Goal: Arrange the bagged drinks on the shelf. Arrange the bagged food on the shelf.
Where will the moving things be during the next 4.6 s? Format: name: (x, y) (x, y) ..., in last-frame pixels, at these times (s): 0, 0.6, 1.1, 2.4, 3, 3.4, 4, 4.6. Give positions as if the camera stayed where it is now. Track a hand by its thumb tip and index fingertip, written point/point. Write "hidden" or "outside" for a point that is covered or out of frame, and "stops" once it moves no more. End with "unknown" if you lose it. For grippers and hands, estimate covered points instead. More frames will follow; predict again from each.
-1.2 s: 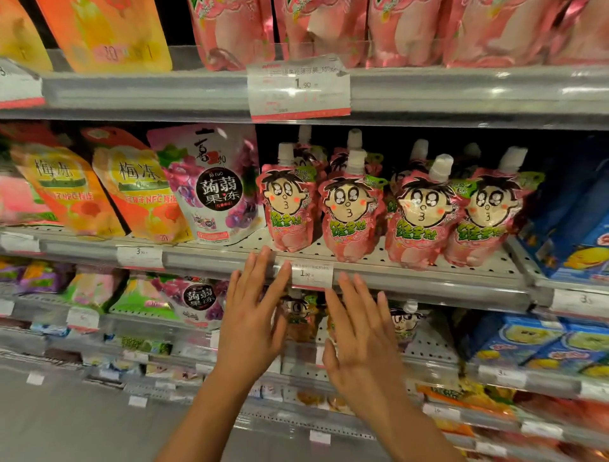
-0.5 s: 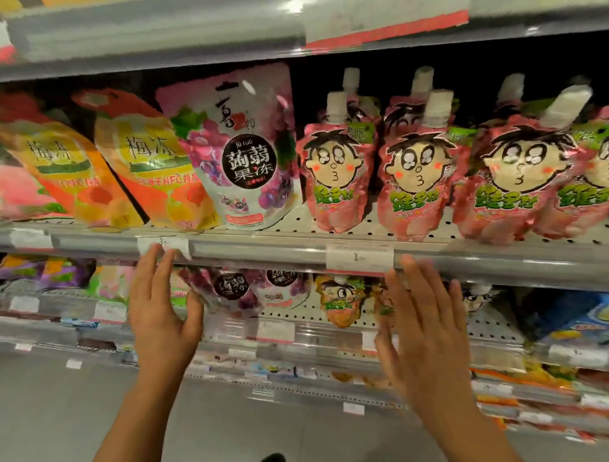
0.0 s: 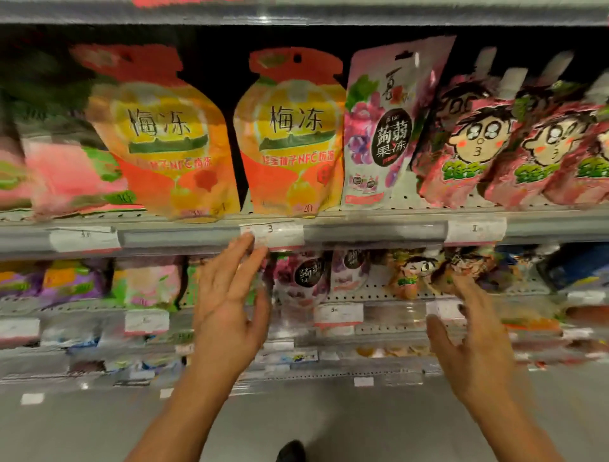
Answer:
White Rabbit candy bag: hidden (118, 333) (118, 333) (112, 335) (150, 364) (164, 373) (157, 372) (158, 372)
blue Pop lollipop candy bag: hidden (296, 357) (296, 357) (297, 344) (292, 351) (277, 375) (216, 366) (126, 315)
left hand: (260, 286)/(261, 247) (184, 456)/(195, 412) outside/(102, 429) (134, 349)/(112, 337) (162, 378)/(142, 365) (169, 388)/(155, 363) (158, 389)/(150, 372) (159, 386)/(151, 372)
right hand: (431, 319)/(448, 278) outside/(334, 442) outside/(258, 446) (298, 358)/(311, 346) (293, 365)/(301, 356) (282, 389)/(286, 382) (220, 385)/(221, 378) (134, 336)/(141, 323)

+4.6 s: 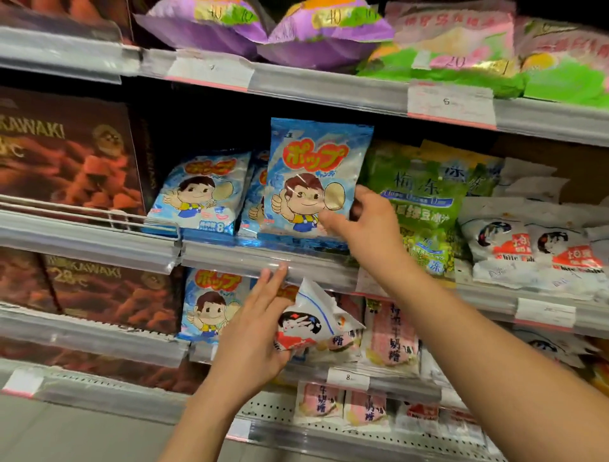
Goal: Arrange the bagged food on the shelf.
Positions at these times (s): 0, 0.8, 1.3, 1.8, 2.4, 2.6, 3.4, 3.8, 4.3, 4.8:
White Rabbit candy bag: (309, 319) (308, 317) (302, 312) (431, 353) (547, 393) (551, 380) (494, 358) stops
blue Pop lollipop candy bag: (312, 181) (288, 203) stops
left hand: (300, 353)/(297, 316) (288, 352)/(292, 317) (306, 348)/(294, 312) (457, 383)/(417, 317) (462, 353)/(439, 301) (452, 354)/(436, 297) (438, 361)/(429, 298) (443, 361)/(431, 299) stops
right hand: (319, 216)/(329, 202) (298, 238)/(291, 219) (323, 273)/(307, 241) (451, 372)/(457, 352) (558, 412)/(562, 394) (562, 396)/(562, 381) (508, 359)/(511, 363) (504, 362)/(513, 365) (536, 365)/(559, 370) (543, 372)/(552, 362)

